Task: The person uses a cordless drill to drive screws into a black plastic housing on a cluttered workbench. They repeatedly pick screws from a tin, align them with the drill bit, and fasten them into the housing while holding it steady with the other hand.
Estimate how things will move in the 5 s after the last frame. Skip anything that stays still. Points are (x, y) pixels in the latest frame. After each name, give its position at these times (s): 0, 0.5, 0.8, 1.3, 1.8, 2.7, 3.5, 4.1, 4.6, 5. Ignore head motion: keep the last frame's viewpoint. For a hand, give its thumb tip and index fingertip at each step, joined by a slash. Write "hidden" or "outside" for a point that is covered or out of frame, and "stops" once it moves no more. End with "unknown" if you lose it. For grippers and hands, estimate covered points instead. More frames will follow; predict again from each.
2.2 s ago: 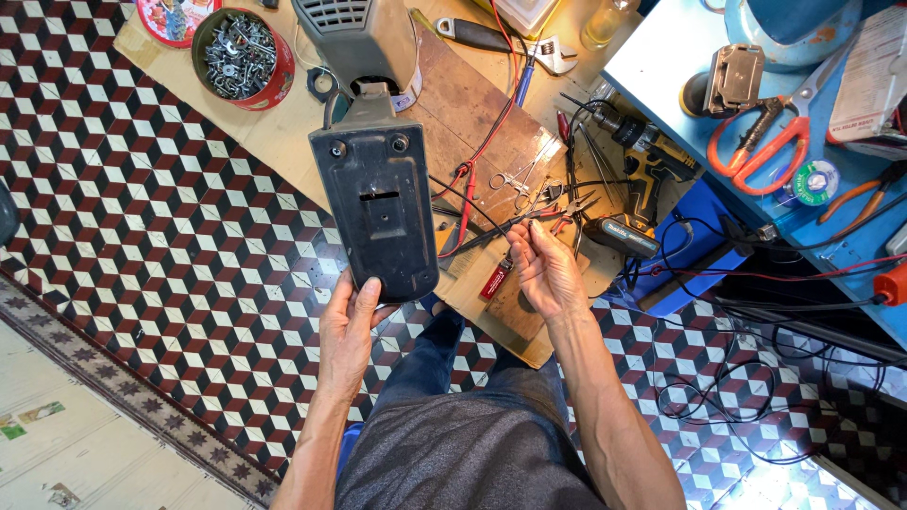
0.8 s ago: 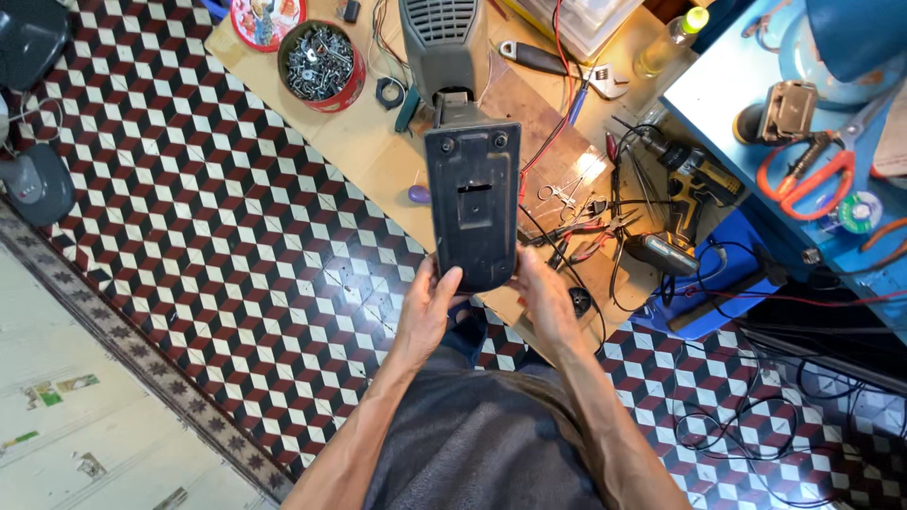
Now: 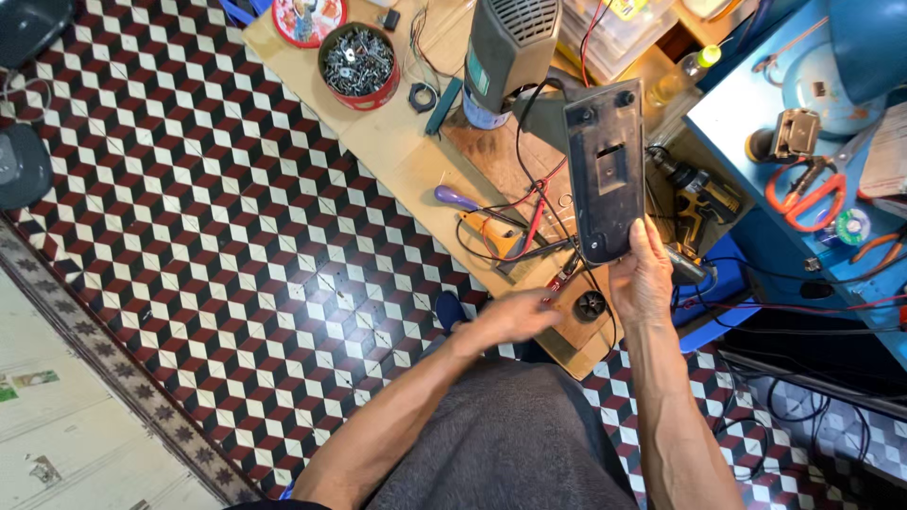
black plastic appliance housing: (607, 170) (615, 176) (611, 181) (591, 179) (577, 163) stops
yellow and black cordless drill: (694, 205) (694, 205) (694, 205) (694, 205) (694, 205) (671, 212) (883, 442) (774, 426) (802, 428) (782, 417)
small black rubber foot with screw: hidden hidden hidden hidden (631, 262) hidden (670, 267) (655, 271) (658, 270) (648, 261)
left hand: (557, 315)/(550, 296) (503, 241)/(506, 233) (516, 242)/(510, 235) (491, 235)/(488, 222) (620, 269)/(626, 257) (639, 277)/(635, 271) (660, 268)/(671, 268) (644, 269)/(655, 268) (647, 267)/(658, 267) (644, 261)/(650, 258)
right hand: (638, 227)/(633, 208) (646, 228)/(638, 208) (642, 233)/(632, 214) (637, 230)/(616, 223) (651, 226)/(615, 216) (653, 217)/(653, 222) (822, 450)/(809, 406) (721, 449)/(729, 431) (744, 447)/(749, 428) (732, 437)/(740, 412)

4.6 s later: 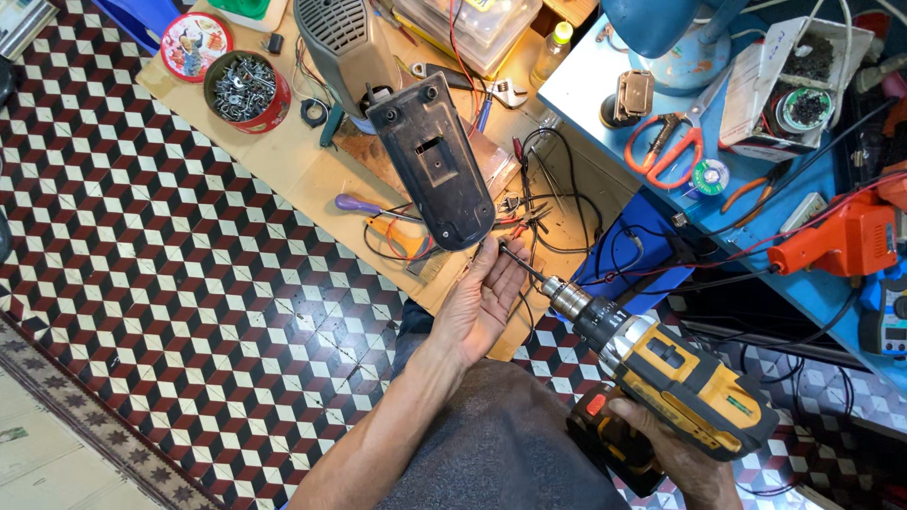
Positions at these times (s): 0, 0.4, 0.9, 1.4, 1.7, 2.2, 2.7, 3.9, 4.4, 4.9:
yellow and black cordless drill: (670, 382) (636, 372) (636, 346) (632, 356) (629, 358) (633, 354) (624, 334) (611, 299) (622, 279) (607, 269)
small black rubber foot with screw: (502, 246) (499, 240) (499, 229) (497, 231) (497, 231) (499, 233) (494, 227) (484, 227) (484, 222) (474, 228)
left hand: (487, 244)/(506, 244) (491, 240)/(504, 237) (488, 233)/(502, 230) (486, 228)/(502, 231) (484, 230)/(499, 229) (488, 234)/(500, 236) (490, 236)/(500, 226) (468, 235)/(467, 223) (470, 235)/(471, 224) (460, 233)/(456, 219)
right hand: (620, 408)/(628, 389) (595, 397)/(600, 373) (591, 368)/(601, 349) (586, 379)/(599, 359) (587, 385)/(596, 363) (591, 381)/(600, 362) (579, 354)/(587, 338) (565, 329)/(570, 306) (575, 303)/(578, 274) (588, 265)/(580, 258)

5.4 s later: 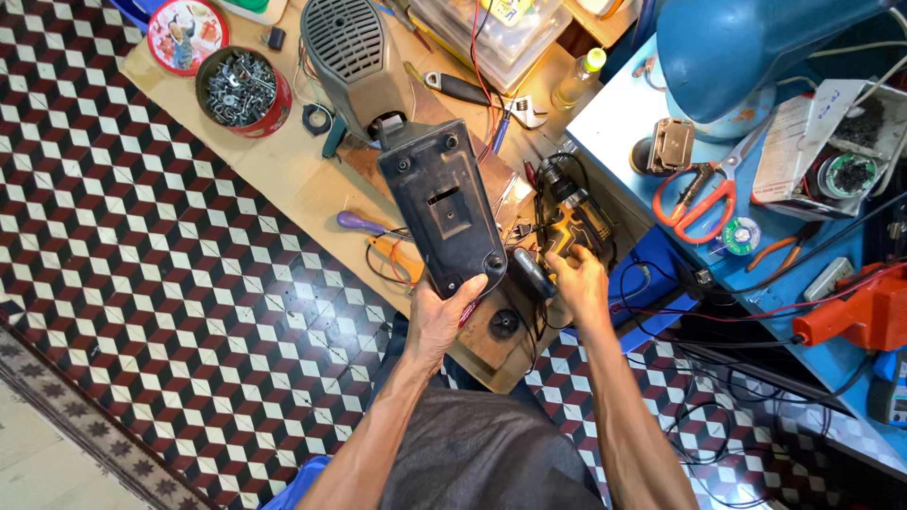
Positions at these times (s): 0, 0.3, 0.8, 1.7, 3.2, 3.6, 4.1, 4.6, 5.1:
right hand: (550, 256)/(573, 246) (492, 269)/(507, 247) (507, 262)/(516, 255) (510, 266)/(516, 252) (559, 268)/(570, 251) (503, 275)/(506, 253) (500, 264)/(505, 254) (492, 253)/(497, 255) (491, 254)/(509, 263)

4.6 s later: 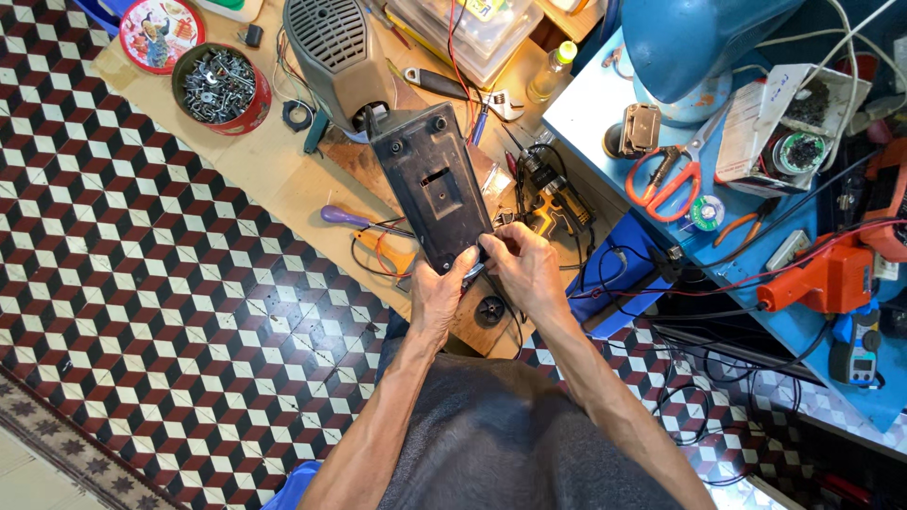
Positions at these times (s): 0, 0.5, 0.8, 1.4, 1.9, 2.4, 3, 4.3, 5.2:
yellow and black cordless drill: (553, 198) (553, 198) (553, 198) (553, 198) (553, 198) (553, 202) (683, 355) (657, 329) (661, 288)
left hand: (473, 251)/(467, 238) (474, 250)/(467, 236) (475, 251)/(469, 237) (478, 252)/(471, 243) (476, 250)/(471, 236) (494, 250)/(471, 230) (489, 246)/(472, 226) stops
right hand: (484, 237)/(489, 240) (484, 238)/(501, 245) (483, 230)/(489, 240) (502, 244)/(495, 233) (516, 241)/(510, 227) (534, 214)/(535, 216) (632, 369)/(639, 351) (615, 360)/(615, 336) (625, 333)/(622, 305)

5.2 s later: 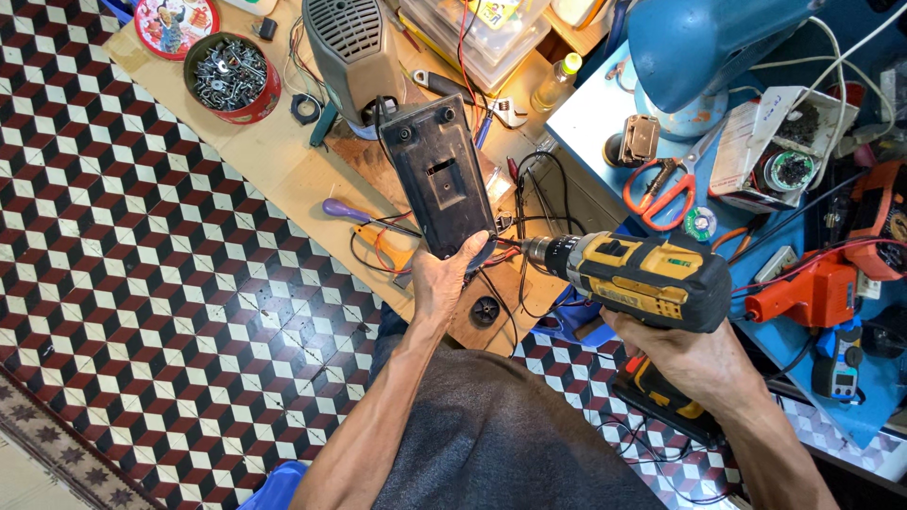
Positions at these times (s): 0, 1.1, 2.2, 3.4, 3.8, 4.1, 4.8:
yellow and black cordless drill: (645, 280) (631, 287) (622, 290) (627, 284) (637, 348) (598, 343) (600, 352)
left hand: (481, 237)/(469, 227) (482, 251)/(468, 231) (481, 249)/(470, 234) (471, 255)/(454, 228) (465, 259)/(451, 225) (451, 260)/(441, 225) (455, 259)/(451, 233)
right hand: (610, 324)/(608, 299) (603, 332)/(601, 306) (606, 330)/(605, 311) (602, 319)/(596, 291) (599, 375)/(602, 345) (557, 370)/(562, 359) (563, 376)/(564, 353)

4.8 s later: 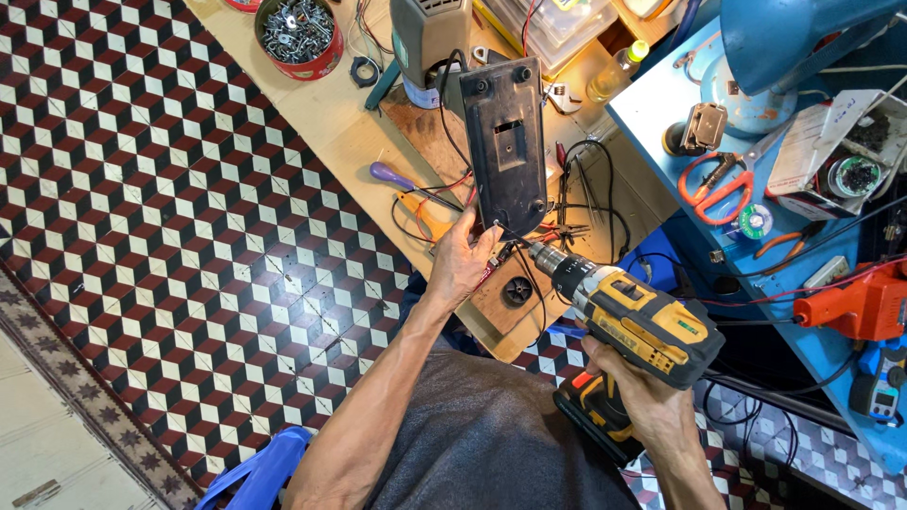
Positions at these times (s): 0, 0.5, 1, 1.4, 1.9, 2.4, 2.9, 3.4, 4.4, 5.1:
black plastic appliance housing: (507, 146) (510, 147) (507, 143) (503, 142) (506, 138) (505, 139) (498, 133) (517, 121) (503, 132) (503, 132)
yellow and black cordless drill: (641, 326) (622, 332) (610, 326) (610, 325) (627, 321) (627, 317) (653, 311) (675, 315) (560, 314) (413, 202)
small black rubber foot with screw: (537, 207) (538, 210) (536, 206) (533, 203) (537, 199) (539, 203) (529, 192) (552, 183) (527, 192) hidden
left hand: (494, 228)/(491, 203) (497, 230)/(490, 202) (498, 232)/(469, 193) (499, 231)/(472, 197) (502, 228)/(478, 208) (505, 231)/(500, 215) (497, 217)/(490, 207) (508, 213)/(507, 197) (399, 178)/(413, 173) (319, 97)/(322, 95)
right hand: (596, 350)/(599, 329) (578, 354)/(582, 332) (564, 342)/(569, 327) (555, 342)/(562, 338) (566, 337)/(570, 323) (576, 334)/(582, 310) (594, 322)/(608, 289) (621, 320)/(621, 303) (522, 333)/(526, 304) (384, 215)/(400, 207)

